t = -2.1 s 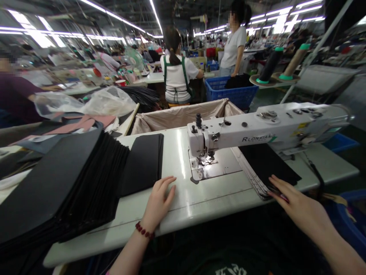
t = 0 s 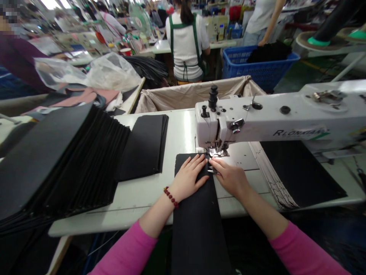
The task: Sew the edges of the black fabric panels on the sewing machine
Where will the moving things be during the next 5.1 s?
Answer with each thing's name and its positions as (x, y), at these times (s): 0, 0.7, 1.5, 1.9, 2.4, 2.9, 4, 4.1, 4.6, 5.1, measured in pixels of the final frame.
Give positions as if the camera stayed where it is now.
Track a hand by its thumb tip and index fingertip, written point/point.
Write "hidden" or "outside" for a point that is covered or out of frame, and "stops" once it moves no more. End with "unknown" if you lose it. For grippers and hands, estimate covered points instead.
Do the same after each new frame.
black fabric panel: (197, 218) (198, 210) (197, 201) (196, 190) (195, 170) (192, 154) (189, 133) stops

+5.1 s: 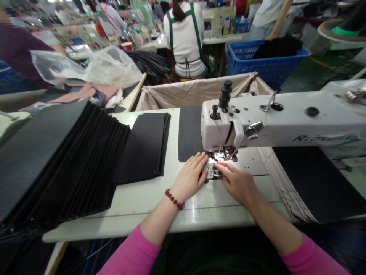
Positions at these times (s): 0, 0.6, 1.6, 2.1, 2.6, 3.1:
black fabric panel: (193, 133) (192, 133) (179, 215) (181, 219) (182, 220) (182, 215)
pink thread snips: (221, 176) (222, 175) (274, 223) (267, 237) (257, 240) (261, 230)
left hand: (207, 172)/(210, 157) (207, 170)/(204, 155) (225, 235)/(227, 213) (242, 218)/(241, 221) (240, 219)/(238, 222) (196, 272)/outside
right hand: (225, 176)/(215, 164) (224, 176)/(216, 165) (265, 219)/(255, 209) (261, 237)/(261, 238) (251, 240)/(256, 245) (249, 233)/(250, 221)

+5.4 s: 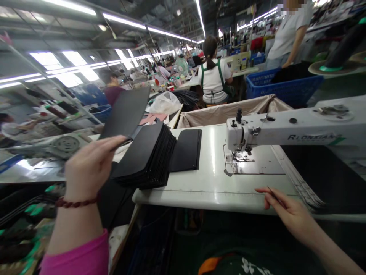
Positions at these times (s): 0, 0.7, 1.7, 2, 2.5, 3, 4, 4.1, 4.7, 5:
black fabric panel with beige back: (186, 149) (186, 147) (230, 205) (232, 207) (233, 208) (234, 209) (239, 220) (237, 221) (233, 222) (232, 223)
pink thread snips: (277, 199) (270, 205) (257, 190) (256, 194) (255, 197) (255, 197) (274, 192) (274, 194) (264, 197) (260, 198)
right hand: (268, 196)/(259, 192) (257, 199)/(251, 195) (248, 194)/(248, 193) (247, 196)/(247, 196) (246, 198)/(246, 198) (247, 199)/(246, 199) (263, 197)/(258, 192) (262, 197)/(257, 192) (257, 199)/(259, 198) (255, 198)/(257, 200)

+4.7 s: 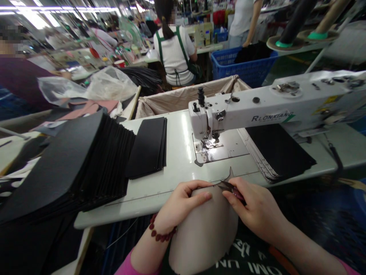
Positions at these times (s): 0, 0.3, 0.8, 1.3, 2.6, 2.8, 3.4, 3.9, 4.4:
black fabric panel with beige back: (204, 228) (203, 229) (203, 230) (204, 230) (202, 234) (203, 235) (207, 232) (203, 236) (205, 231)
pink thread snips: (233, 190) (229, 192) (229, 193) (230, 193) (231, 195) (225, 194) (236, 191) (223, 196) (237, 182)
left hand: (212, 194)/(215, 188) (211, 195)/(214, 188) (211, 196)/(215, 190) (213, 195)/(215, 190) (214, 193)/(217, 195) (214, 193)/(215, 198) (209, 194)/(212, 194) (213, 198)/(216, 196) (206, 190)/(208, 191)
right hand: (227, 195)/(229, 191) (224, 194)/(227, 195) (224, 196)/(227, 196) (225, 197)/(227, 195) (223, 197)/(225, 197) (224, 199)/(228, 200) (224, 197)/(228, 191) (220, 199)/(218, 194) (223, 188)/(224, 188)

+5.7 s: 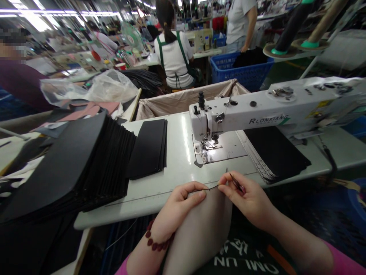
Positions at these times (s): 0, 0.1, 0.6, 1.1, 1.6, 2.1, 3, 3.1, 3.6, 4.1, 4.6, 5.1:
black fabric panel with beige back: (200, 231) (201, 232) (200, 237) (202, 235) (206, 235) (206, 233) (180, 208) (179, 198) (183, 190) (176, 191) (178, 192) (179, 190)
pink thread snips: (237, 183) (234, 187) (228, 193) (232, 196) (223, 196) (223, 195) (233, 156) (232, 155) (230, 153) (234, 157) stops
left hand: (207, 193)/(210, 194) (208, 193)/(211, 195) (211, 199)/(211, 203) (207, 197)/(208, 201) (204, 198)/(207, 200) (205, 197)/(207, 200) (164, 188)/(167, 184) (163, 188)/(164, 184) (171, 176)/(168, 176) (132, 211)/(128, 214) (110, 222)/(110, 220) (110, 244)/(110, 246)
right hand: (222, 188)/(220, 187) (219, 191)/(216, 186) (218, 196)/(219, 197) (218, 197)/(218, 194) (217, 201)/(224, 205) (215, 199)/(226, 205) (236, 162)/(231, 152) (233, 161)/(232, 151) (225, 158)/(228, 148) (192, 188)/(183, 180) (194, 182)/(182, 181) (195, 180)/(186, 177)

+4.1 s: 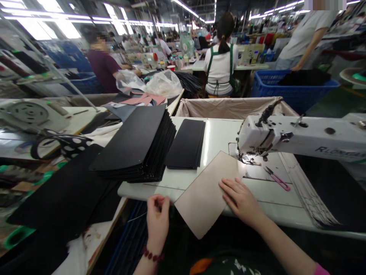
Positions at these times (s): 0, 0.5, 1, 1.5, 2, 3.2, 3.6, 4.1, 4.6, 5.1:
pink thread snips: (277, 179) (277, 179) (277, 179) (277, 179) (274, 177) (200, 211) (199, 211) (198, 212) (198, 216) (196, 215)
left hand: (168, 196)/(164, 197) (144, 198)/(144, 196) (141, 218)/(140, 219) (165, 224)/(165, 217) (153, 216)/(147, 209) (191, 217)/(189, 216) (193, 217)/(192, 217) (193, 218)/(192, 219) (194, 219)/(195, 224) (193, 219)/(194, 225)
right hand: (226, 195)/(219, 184) (230, 191)/(218, 185) (230, 188)/(221, 182) (263, 180)/(261, 171) (277, 182)/(276, 178) (199, 217)/(203, 220) (199, 218)/(203, 220) (199, 219)/(202, 221) (199, 222)/(203, 224) (198, 221)/(202, 229)

